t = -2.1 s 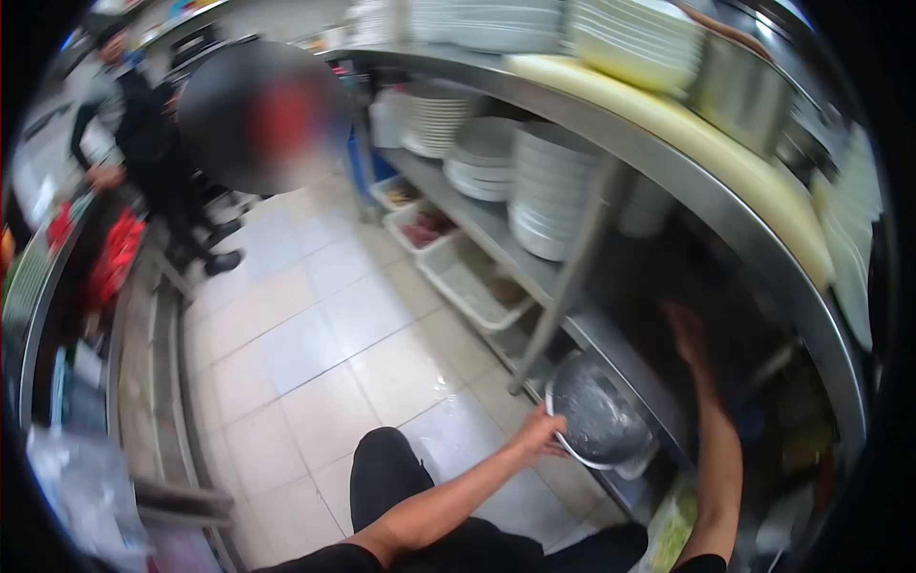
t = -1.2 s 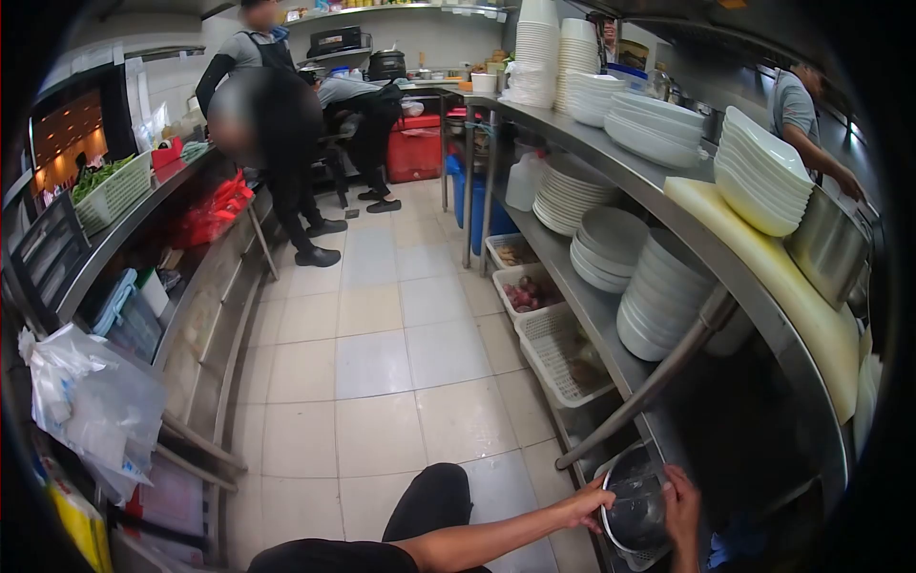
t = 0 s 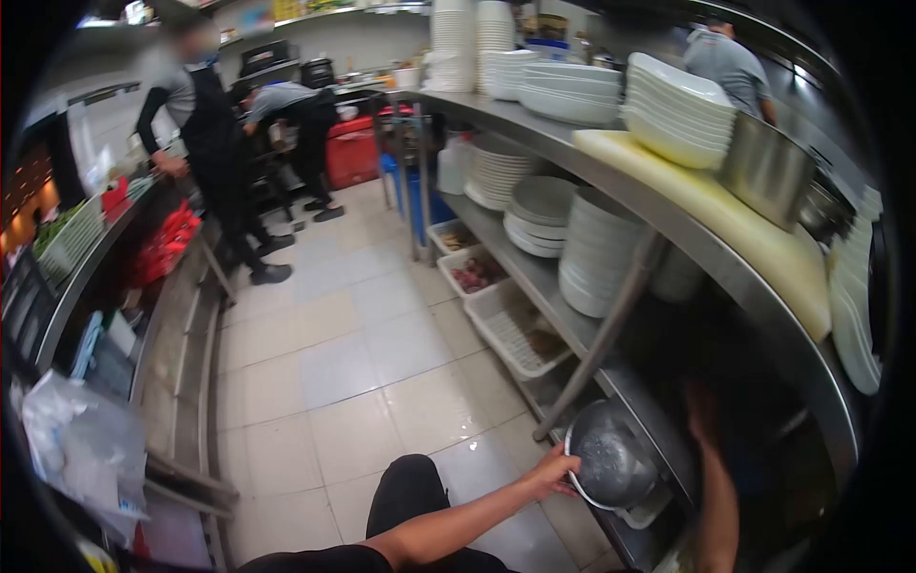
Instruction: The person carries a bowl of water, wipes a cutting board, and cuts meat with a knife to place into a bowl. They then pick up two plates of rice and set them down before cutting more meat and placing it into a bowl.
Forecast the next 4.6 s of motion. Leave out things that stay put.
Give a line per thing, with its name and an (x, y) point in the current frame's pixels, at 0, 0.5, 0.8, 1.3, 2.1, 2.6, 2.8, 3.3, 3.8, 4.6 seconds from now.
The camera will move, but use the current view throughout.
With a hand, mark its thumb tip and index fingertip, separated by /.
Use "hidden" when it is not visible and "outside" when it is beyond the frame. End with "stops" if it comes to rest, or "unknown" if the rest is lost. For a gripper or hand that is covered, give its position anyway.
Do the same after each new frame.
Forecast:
stainless steel mixing bowl: (613, 456) (612, 453) (615, 455) (609, 458) (610, 462) (607, 453) (606, 455) (602, 460) (593, 454) (606, 448)
right hand: (691, 390)/(686, 384) (700, 383)/(698, 376) (657, 431)/(643, 432) (711, 362)/(714, 360) (696, 379)/(696, 369) (684, 388)/(685, 375) (652, 432)/(646, 421) (701, 346)/(699, 338) (642, 434)/(638, 426) (676, 383)/(671, 377)

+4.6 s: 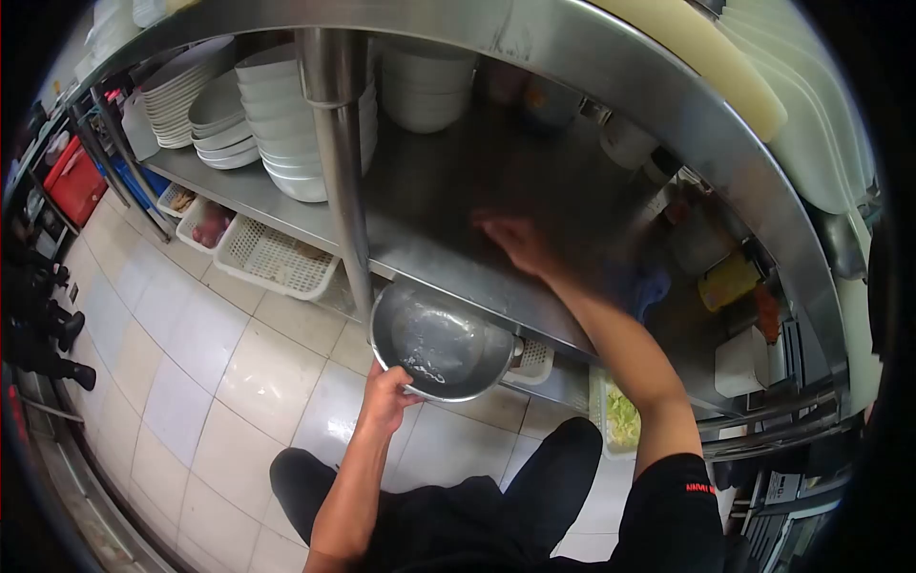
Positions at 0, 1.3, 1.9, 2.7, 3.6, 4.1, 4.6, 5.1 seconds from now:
right hand: (486, 226)/(475, 219) (477, 256)/(459, 248) (500, 248)/(488, 238) (467, 196)/(460, 189) (497, 185)/(493, 175) (483, 314)/(461, 294) (490, 185)/(483, 178) (485, 312)/(464, 289)

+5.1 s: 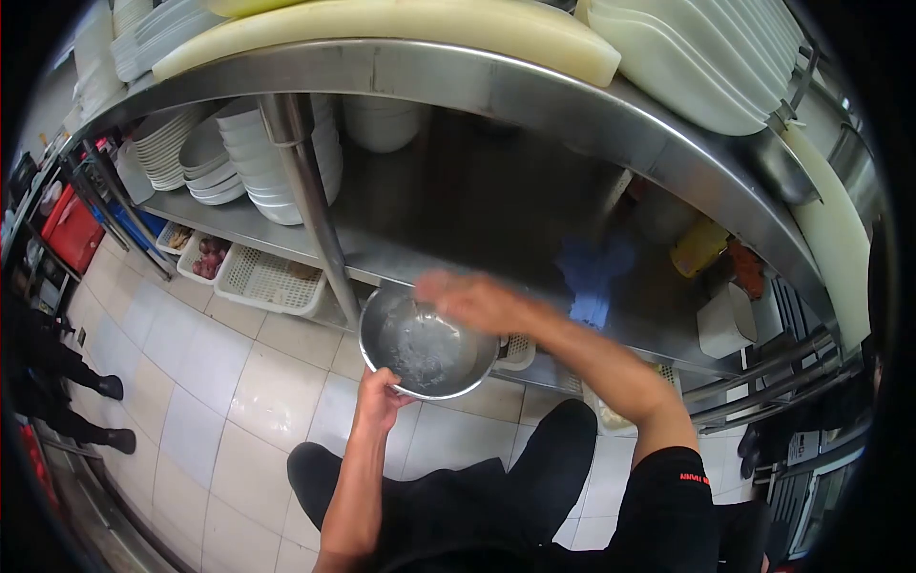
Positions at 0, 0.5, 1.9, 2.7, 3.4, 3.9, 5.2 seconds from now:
stainless steel mixing bowl: (428, 341) (434, 341) (399, 393) (642, 424) hidden hidden (869, 294)
left hand: (395, 374)/(397, 346) (403, 378)/(400, 348) (377, 431)/(371, 405) (381, 392)/(365, 367) (739, 486)/(723, 407) unknown
right hand: (444, 298)/(425, 280) (423, 287)/(408, 275) (420, 379)/(413, 364) (700, 480)/(685, 444) unknown

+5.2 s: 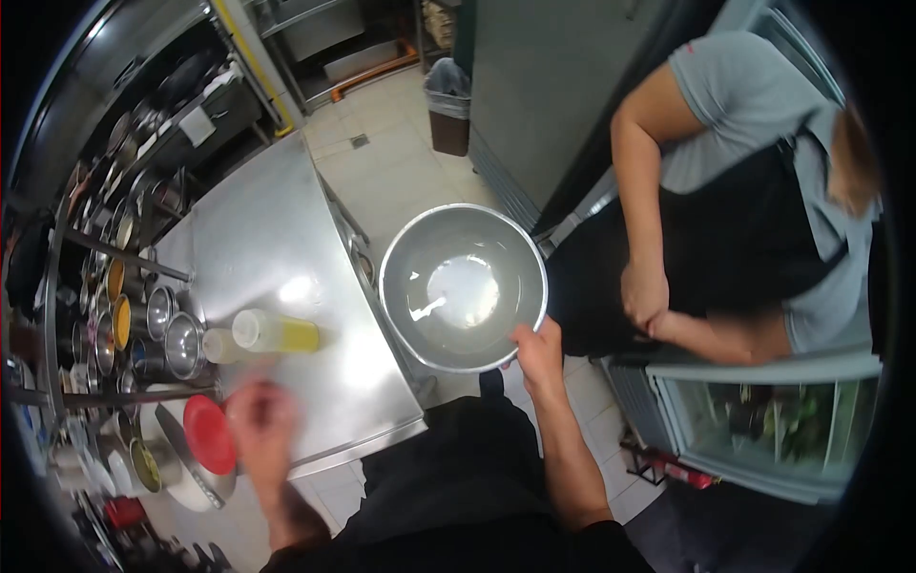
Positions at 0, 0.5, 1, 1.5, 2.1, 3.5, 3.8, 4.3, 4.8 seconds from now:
stainless steel mixing bowl: (462, 288) (444, 155) (352, 62) (307, 14) outside (401, 396) (400, 506) (361, 559) outside
left hand: (288, 406)/(271, 371) (491, 271)/(471, 219) (343, 155)/(319, 145) (334, 165)/(307, 182) (402, 142)/(405, 175) (506, 363)/(517, 382) (550, 395)/(554, 396) (496, 571)/(497, 569) outside
right hand: (514, 325)/(506, 312) (483, 172)/(477, 171) (382, 65)/(380, 69) (326, 7)/(325, 13) outside (413, 350)/(416, 333) (424, 463)/(424, 452) (374, 531)/(378, 529) (314, 564)/(315, 559)

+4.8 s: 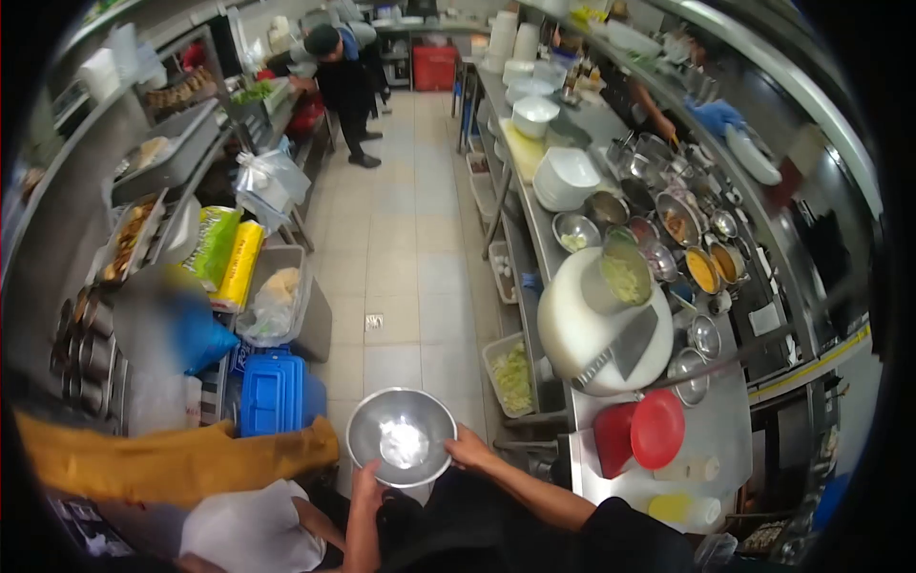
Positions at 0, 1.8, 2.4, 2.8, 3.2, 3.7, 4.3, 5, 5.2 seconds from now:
steel pot of pale green chopped vegetables: (620, 275) (620, 275) (624, 274) (583, 305) (617, 519) (625, 523) stops
blue cleaning cloth: (713, 117) (713, 117) (713, 117) (713, 117) (713, 117) (713, 117) (649, 36) (475, 254) (429, 269)
left hand: (375, 453)/(377, 442) (363, 168)/(375, 171) (438, 176)/(445, 175) (436, 194)/(446, 196) (414, 218)/(420, 217) (617, 123)/(634, 119) (637, 0)/(647, 4) (466, 225)/(474, 242) (434, 250)/(430, 269)
right hand: (447, 439)/(445, 432) (461, 186)/(466, 185) (594, 271)/(604, 283) (552, 302)/(553, 322) (599, 510)/(596, 537) (596, 525)/(609, 545) (465, 430)/(473, 450) (468, 259)/(489, 248) (450, 242)/(452, 256)

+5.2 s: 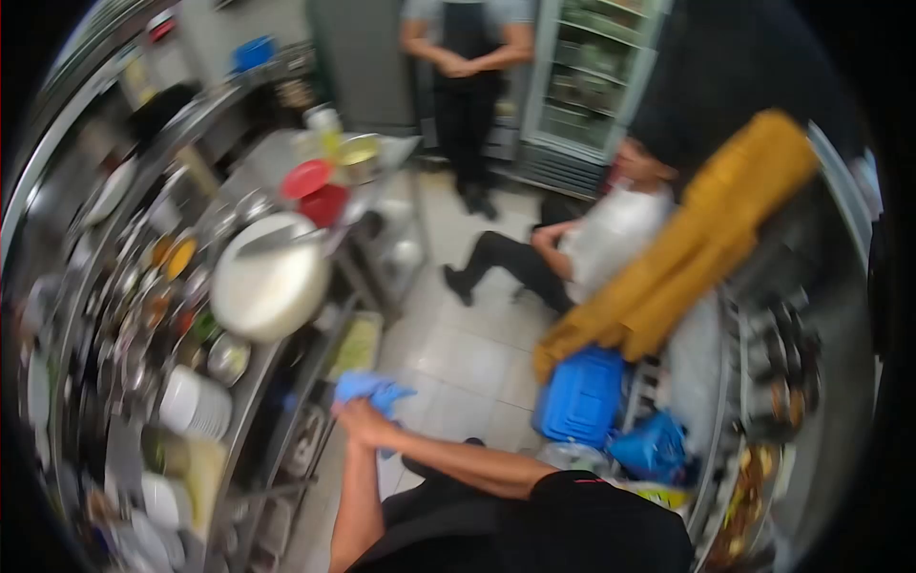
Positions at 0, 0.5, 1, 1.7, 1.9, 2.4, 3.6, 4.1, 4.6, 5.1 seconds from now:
blue cleaning cloth: (369, 397) (403, 409) (388, 417) (416, 444) (399, 462) (409, 390) (345, 448) (84, 243) (65, 293) (65, 293)
left hand: (352, 376)/(368, 368) (382, 380)/(393, 366) (387, 401)/(400, 394) (405, 432)/(412, 428) (388, 440)/(398, 440) (405, 399)/(408, 383) (290, 472)/(312, 446) (171, 487)/(172, 466) (189, 459)/(201, 450) (184, 428)/(195, 422)
right hand: (335, 406)/(341, 403) (404, 338)/(372, 346) (368, 425)/(367, 398) (417, 463)/(406, 442) (432, 473)/(413, 464) (414, 405)/(414, 396) (322, 454)/(323, 436) (56, 317)/(50, 292) (190, 387)/(195, 375) (211, 384)/(219, 388)

